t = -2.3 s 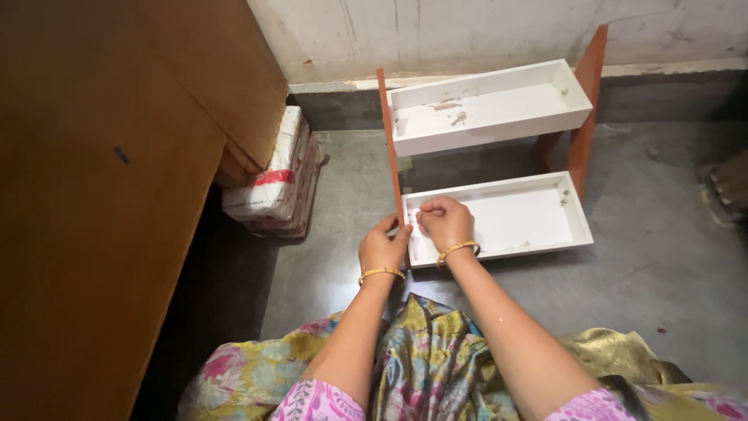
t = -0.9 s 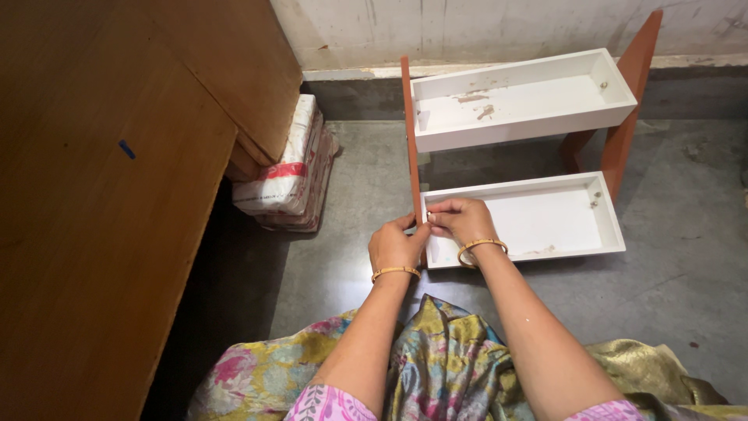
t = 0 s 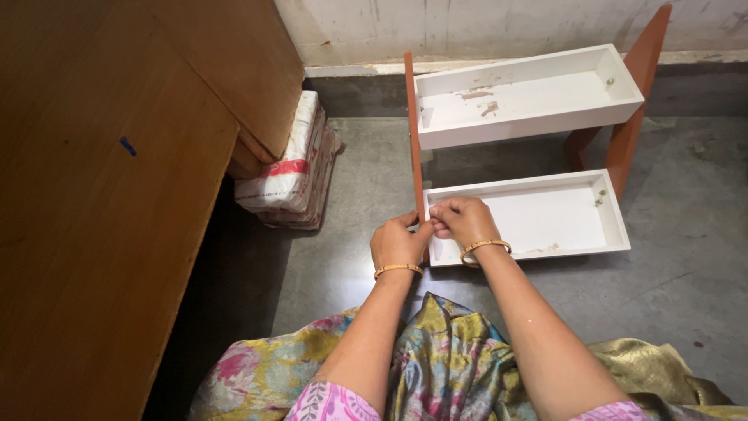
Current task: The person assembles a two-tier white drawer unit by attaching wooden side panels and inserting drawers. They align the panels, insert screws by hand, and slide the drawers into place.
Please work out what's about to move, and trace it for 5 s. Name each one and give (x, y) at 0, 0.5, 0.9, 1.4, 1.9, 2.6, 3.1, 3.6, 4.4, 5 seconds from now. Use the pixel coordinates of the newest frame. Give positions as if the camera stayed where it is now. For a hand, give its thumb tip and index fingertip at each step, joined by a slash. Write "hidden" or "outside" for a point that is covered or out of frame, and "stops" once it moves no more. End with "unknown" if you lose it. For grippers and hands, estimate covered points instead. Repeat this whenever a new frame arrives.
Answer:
left hand: (433, 224)/(421, 212) (433, 222)/(420, 213) (431, 223)/(421, 211) (433, 223)/(421, 212) (434, 223)/(422, 216) (432, 225)/(422, 214) (431, 225)/(421, 214) (431, 224)/(421, 214) (434, 224)/(423, 214) (439, 242)/(421, 238)
right hand: (435, 210)/(433, 213) (434, 220)/(431, 207) (436, 213)/(432, 208) (437, 213)/(433, 207) (436, 209)/(433, 217) (455, 214)/(442, 212) (450, 218)/(435, 221) (441, 218)/(434, 206) (436, 209)/(437, 210) (439, 221)/(442, 237)

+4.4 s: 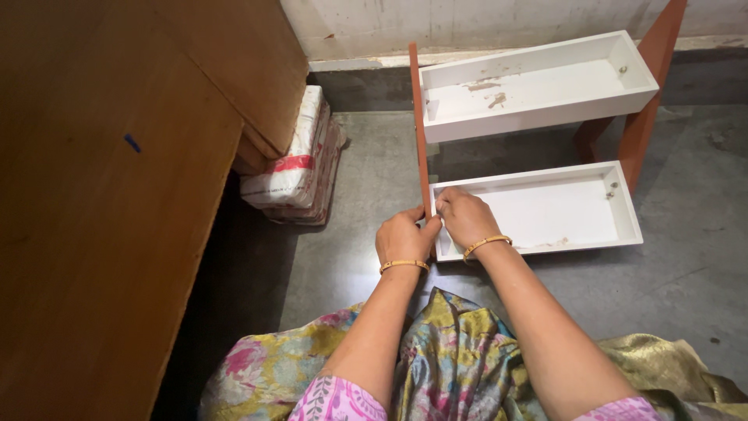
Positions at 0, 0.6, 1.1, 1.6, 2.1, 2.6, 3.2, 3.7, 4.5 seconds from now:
two-tier white tray rack with brown wooden sides: (536, 120) (526, 126) (534, 133) (546, 155) (577, 198) (574, 198) (564, 208) (565, 204) (556, 205)
left hand: (440, 217)/(428, 207) (445, 235)/(427, 232) (449, 142)/(397, 121) (447, 152)/(427, 138) (462, 174)/(441, 154) (465, 175)/(448, 153) (453, 173)/(422, 135) (662, 145)/(659, 139) (678, 169)/(676, 164)
right hand: (441, 203)/(442, 204) (445, 214)/(447, 230) (450, 104)/(448, 98) (449, 140)/(446, 136) (466, 153)/(462, 160) (466, 161)/(467, 161) (655, 151)/(642, 143) (713, 139)/(732, 135) (708, 174)/(696, 180)

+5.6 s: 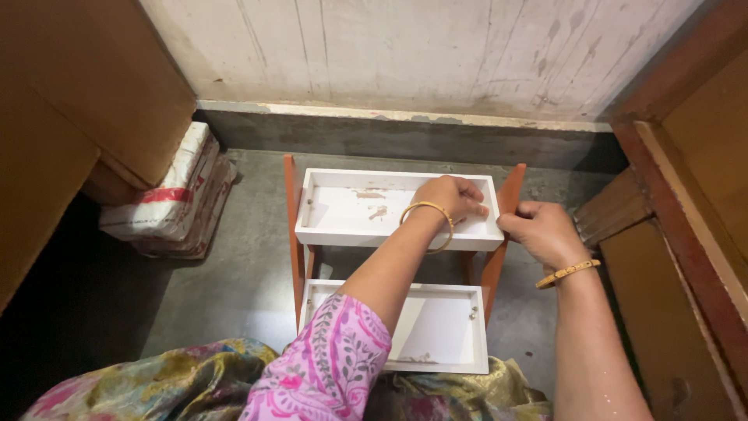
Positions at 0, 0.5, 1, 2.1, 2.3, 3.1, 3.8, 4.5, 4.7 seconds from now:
right hand: (502, 221)/(498, 220) (502, 221)/(499, 219) (501, 222)/(498, 223) (500, 219)/(506, 198) stops

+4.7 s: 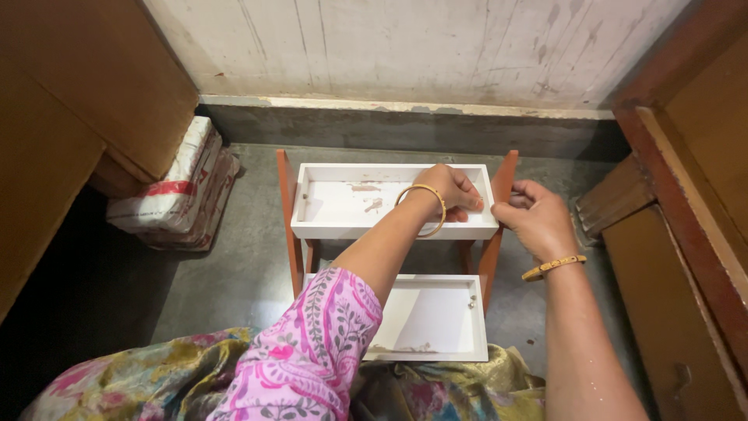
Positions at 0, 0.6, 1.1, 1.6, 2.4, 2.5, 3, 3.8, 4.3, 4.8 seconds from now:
left hand: (479, 206)/(474, 202) (476, 204)/(472, 200) (475, 204)/(475, 197) (477, 207)/(472, 199) (474, 194)/(477, 194) (475, 193)/(477, 194) (475, 206)/(472, 198) (463, 198)/(475, 197) stops

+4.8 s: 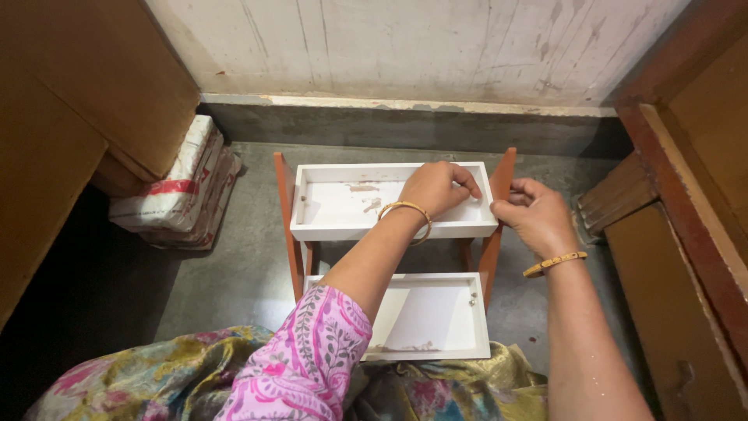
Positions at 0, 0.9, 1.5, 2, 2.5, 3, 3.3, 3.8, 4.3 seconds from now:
left hand: (467, 194)/(477, 195) (478, 194)/(470, 193) (480, 195)/(469, 194) (477, 196)/(473, 192) (477, 198)/(468, 192) (473, 194)/(465, 191) (475, 192)/(471, 187) (473, 193)/(470, 189) (387, 210)/(388, 204)
right hand: (495, 206)/(500, 188) (495, 204)/(499, 186) (496, 204)/(499, 186) (495, 203)/(500, 185) (493, 202)/(500, 183) (490, 202)/(497, 182) (490, 201)/(498, 184) (490, 202)/(497, 184) (488, 172)/(502, 153)

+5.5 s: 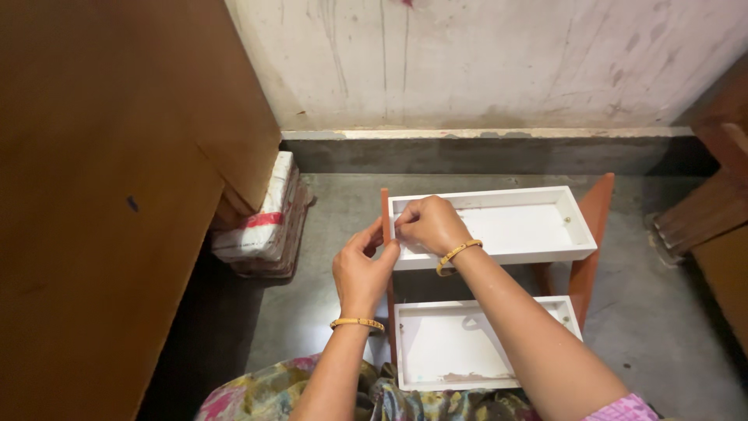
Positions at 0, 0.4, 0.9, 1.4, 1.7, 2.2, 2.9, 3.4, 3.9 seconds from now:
two-tier white tray rack with brown wooden sides: (489, 260) (495, 261) (497, 262) (489, 263) (489, 263) (489, 265) (491, 266) (492, 260) (471, 250)
left hand: (394, 241)/(382, 217) (400, 244)/(372, 214) (402, 241)/(380, 211) (394, 263)/(384, 254) (392, 264)/(384, 255) (392, 264)/(381, 252) (396, 265)/(377, 240) (399, 272)/(388, 234) (493, 239)/(496, 224)
right hand: (401, 230)/(402, 227) (406, 227)/(402, 219) (405, 226)/(408, 231) (402, 251)/(402, 252) (402, 249)/(402, 251) (404, 249)/(405, 251) (406, 248)/(406, 251) (486, 217)/(484, 210) (583, 241)/(577, 248)

